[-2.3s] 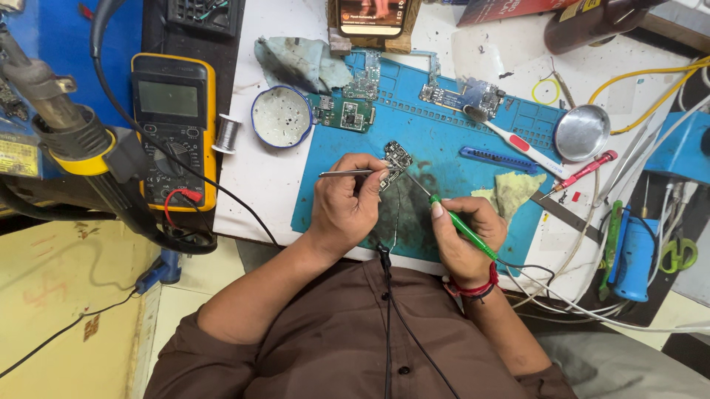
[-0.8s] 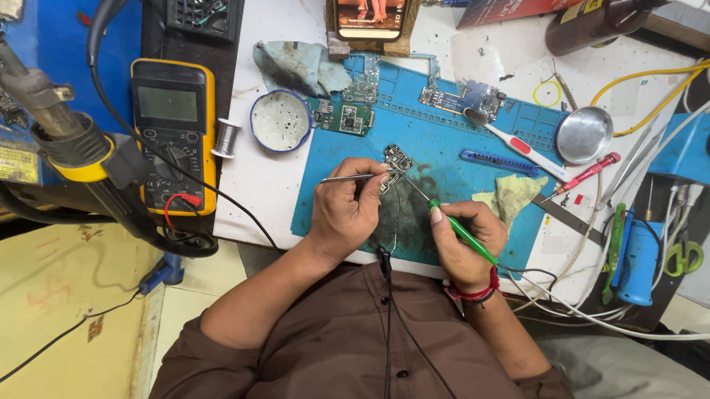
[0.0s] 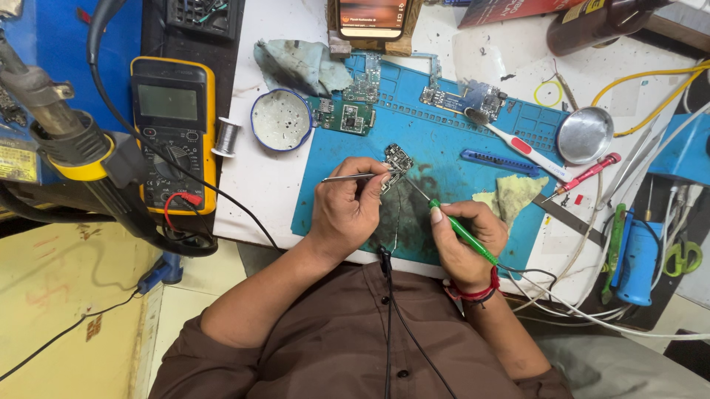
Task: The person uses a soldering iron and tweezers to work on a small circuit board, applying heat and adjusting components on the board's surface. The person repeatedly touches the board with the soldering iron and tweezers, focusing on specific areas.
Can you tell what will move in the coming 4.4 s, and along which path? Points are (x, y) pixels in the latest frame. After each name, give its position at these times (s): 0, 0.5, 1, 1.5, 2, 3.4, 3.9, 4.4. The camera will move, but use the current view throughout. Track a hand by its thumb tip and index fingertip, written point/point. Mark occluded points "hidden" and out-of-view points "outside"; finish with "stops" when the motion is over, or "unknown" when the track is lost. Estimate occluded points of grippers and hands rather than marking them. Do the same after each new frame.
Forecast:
green-handled soldering iron: (456, 225) (456, 225) (456, 223) (456, 224) (451, 222) (443, 202) (418, 190) (458, 226)
metal tweezers: (356, 177) (357, 177) (356, 177) (356, 177) (356, 176) (331, 169) (327, 168) (342, 169)
small black circuit board: (394, 165) (394, 165) (394, 165) (394, 165) (394, 165) (387, 170) (381, 178) (385, 176)
left hand: (385, 175)/(382, 172) (385, 175)/(381, 171) (384, 173)/(381, 169) (382, 172)/(380, 170) (383, 173)/(379, 169) (364, 164)/(358, 154) (359, 165)/(351, 154) (370, 168)/(365, 164)
right hand: (439, 210)/(446, 209) (440, 209)/(447, 207) (440, 209)/(447, 207) (438, 208)/(445, 206) (434, 208)/(441, 204) (428, 199)/(430, 173) (396, 198)/(404, 165) (442, 211)/(443, 200)

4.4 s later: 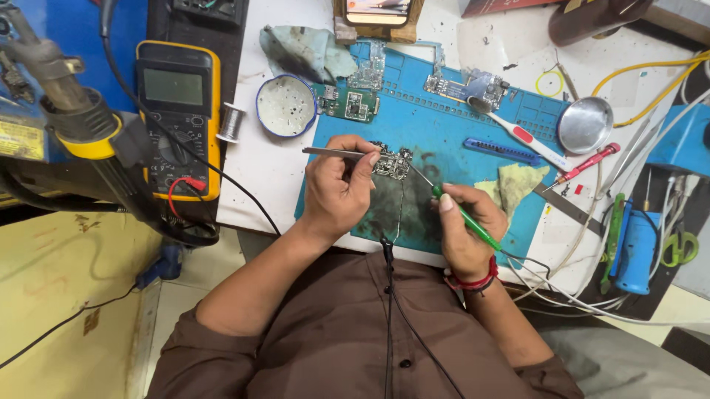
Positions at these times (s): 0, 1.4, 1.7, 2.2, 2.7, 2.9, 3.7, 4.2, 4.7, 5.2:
green-handled soldering iron: (461, 213) (451, 212) (451, 211) (451, 209) (451, 210) (451, 210) (450, 209) (424, 178) (434, 186) (465, 210)
metal tweezers: (347, 154) (348, 155) (348, 155) (348, 154) (347, 155) (347, 154) (348, 155) (329, 150) (341, 152) (351, 156)
left hand: (375, 154)/(370, 150) (376, 151)/(370, 148) (377, 150)/(370, 146) (376, 152)/(370, 149) (378, 151)/(371, 148) (376, 152)/(370, 149) (377, 153)/(370, 149) (361, 148)/(355, 140) (372, 151)/(366, 146) (381, 156)/(374, 152)
right hand: (446, 198)/(447, 187) (430, 196)/(439, 194) (432, 195)/(439, 193) (433, 192)/(440, 190) (432, 194)/(440, 193) (432, 194)/(438, 192) (432, 195)/(438, 193) (410, 189)/(413, 147) (414, 172)/(424, 154) (447, 197)/(454, 194)

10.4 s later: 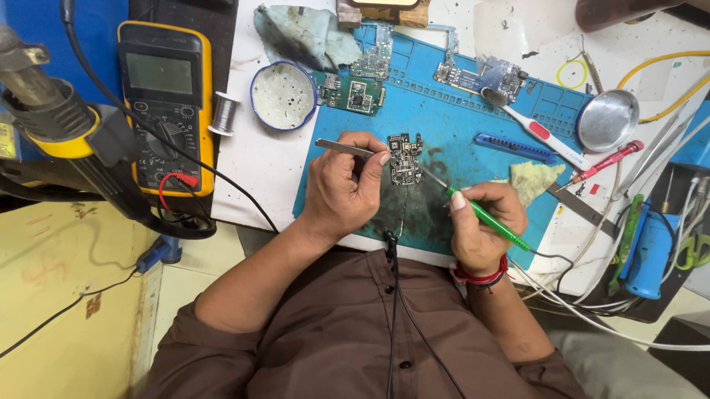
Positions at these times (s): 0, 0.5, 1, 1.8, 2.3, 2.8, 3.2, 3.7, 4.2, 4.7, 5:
green-handled soldering iron: (479, 212) (437, 176) (443, 171) (488, 209) (469, 218) stops
metal tweezers: (357, 151) (348, 145) (351, 144) (329, 177) (315, 197) (360, 179) stops
left hand: (387, 151)/(378, 148) (378, 144)/(374, 140) (379, 147)/(375, 139) (271, 232)/(263, 217) (340, 202)/(337, 190) (389, 176)/(381, 168) stops
right hand: (462, 193)/(468, 192) (407, 180)/(425, 145) (441, 168)/(427, 138) (480, 197)/(481, 182) (450, 201)/(459, 197) (445, 199)/(456, 199) stops

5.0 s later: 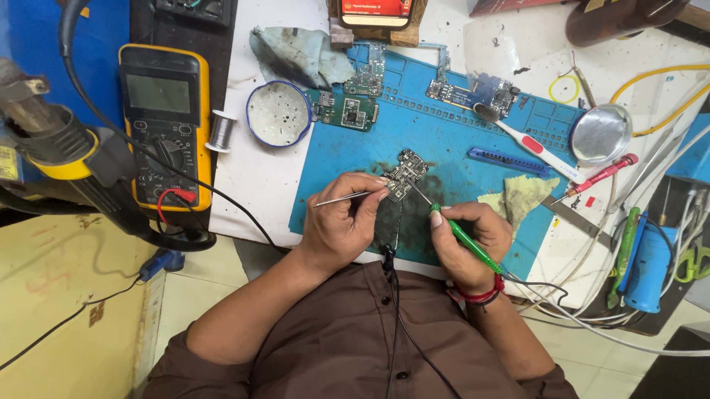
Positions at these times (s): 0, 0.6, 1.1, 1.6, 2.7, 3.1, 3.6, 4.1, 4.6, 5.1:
metal tweezers: (353, 195) (344, 197) (336, 199) (360, 192) (227, 137) (230, 132) (221, 136) (229, 130) (222, 134) (352, 169)
left hand: (381, 192)/(373, 184) (167, 259)/(147, 251) (369, 202)/(368, 192) (386, 190)/(383, 182) (256, 122)/(249, 110) (255, 116)/(250, 105) (246, 118)/(240, 111) (256, 114)/(251, 105) (247, 119)/(243, 114) (383, 169)/(384, 162)
right hand: (437, 214)/(448, 213) (440, 214)/(449, 212) (441, 213)/(451, 212) (447, 207)/(455, 206) (445, 203)/(454, 201) (441, 205)/(451, 204) (442, 206)/(451, 203) (440, 205)/(450, 204) (441, 206)/(450, 202) (450, 205)/(459, 202)

